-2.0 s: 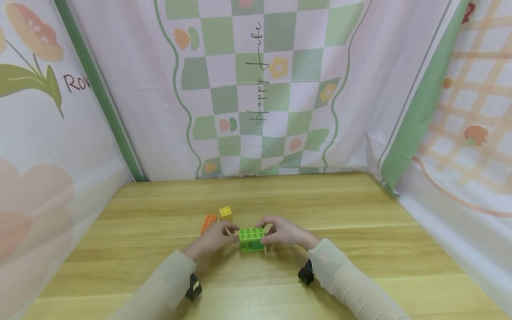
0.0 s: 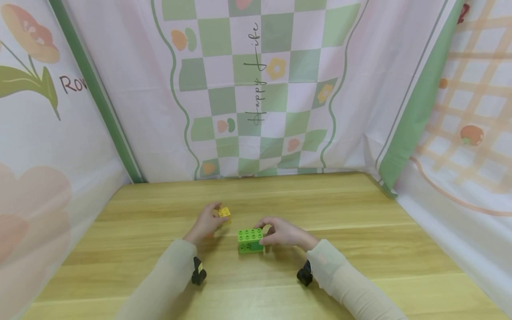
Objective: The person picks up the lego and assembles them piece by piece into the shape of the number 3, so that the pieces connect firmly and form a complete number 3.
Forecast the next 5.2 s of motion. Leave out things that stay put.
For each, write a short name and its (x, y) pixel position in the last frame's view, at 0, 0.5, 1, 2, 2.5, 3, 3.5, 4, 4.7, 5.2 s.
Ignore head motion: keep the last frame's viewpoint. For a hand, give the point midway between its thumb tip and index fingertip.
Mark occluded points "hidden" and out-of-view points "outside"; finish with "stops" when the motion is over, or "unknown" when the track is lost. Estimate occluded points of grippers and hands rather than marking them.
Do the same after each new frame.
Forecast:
yellow square lego brick: (225, 214) (225, 214) (225, 215) (229, 215) (232, 215) (237, 214) (243, 215) (251, 220) (254, 223) (256, 227)
left hand: (235, 210) (235, 212) (234, 213) (237, 213) (239, 212) (245, 211) (251, 213) (258, 216) (263, 220) (266, 224)

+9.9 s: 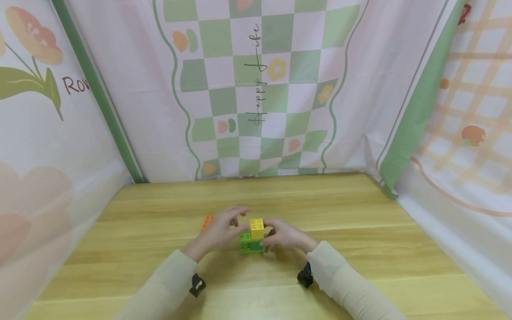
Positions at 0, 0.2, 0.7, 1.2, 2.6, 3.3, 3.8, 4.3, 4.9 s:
left hand: (261, 219) (257, 216) (247, 212) (239, 209) (221, 218) (221, 224) (219, 226) (215, 223) (220, 218)

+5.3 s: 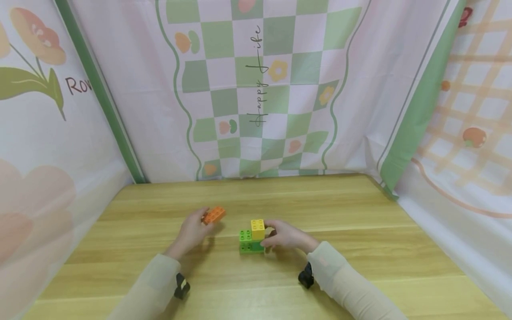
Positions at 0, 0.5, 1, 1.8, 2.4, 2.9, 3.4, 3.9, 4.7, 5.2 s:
orange flat lego brick: (214, 215) (218, 213) (223, 212) (232, 211) (239, 213) (246, 218) (249, 221) stops
left hand: (222, 215) (225, 213) (231, 212) (239, 212) (247, 214) (254, 219) (258, 224) (261, 226) stops

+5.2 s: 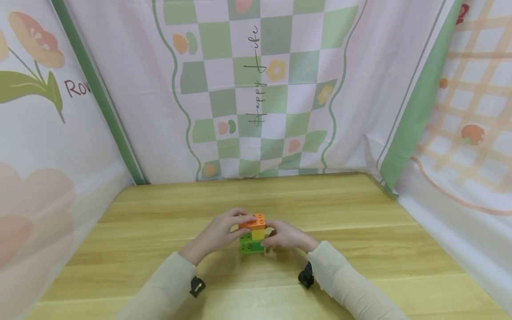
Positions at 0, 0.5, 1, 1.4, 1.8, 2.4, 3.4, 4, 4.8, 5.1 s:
left hand: (263, 226) (263, 225) (263, 225) (263, 226) (263, 226) (260, 220) (253, 232) stops

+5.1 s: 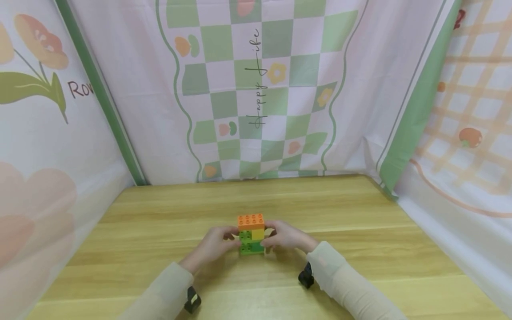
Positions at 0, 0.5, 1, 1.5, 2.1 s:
green lego assembly: (252, 245) (252, 242) (252, 238) (252, 234) hidden
yellow square lego brick: (258, 235) (257, 229) (256, 221) (255, 215) hidden
orange flat lego brick: (250, 221) (250, 217) (249, 209) (249, 204) hidden
left hand: (253, 237) (252, 232) (252, 227) (251, 224) unknown
right hand: (269, 236) (268, 233) (268, 230) (268, 225) unknown

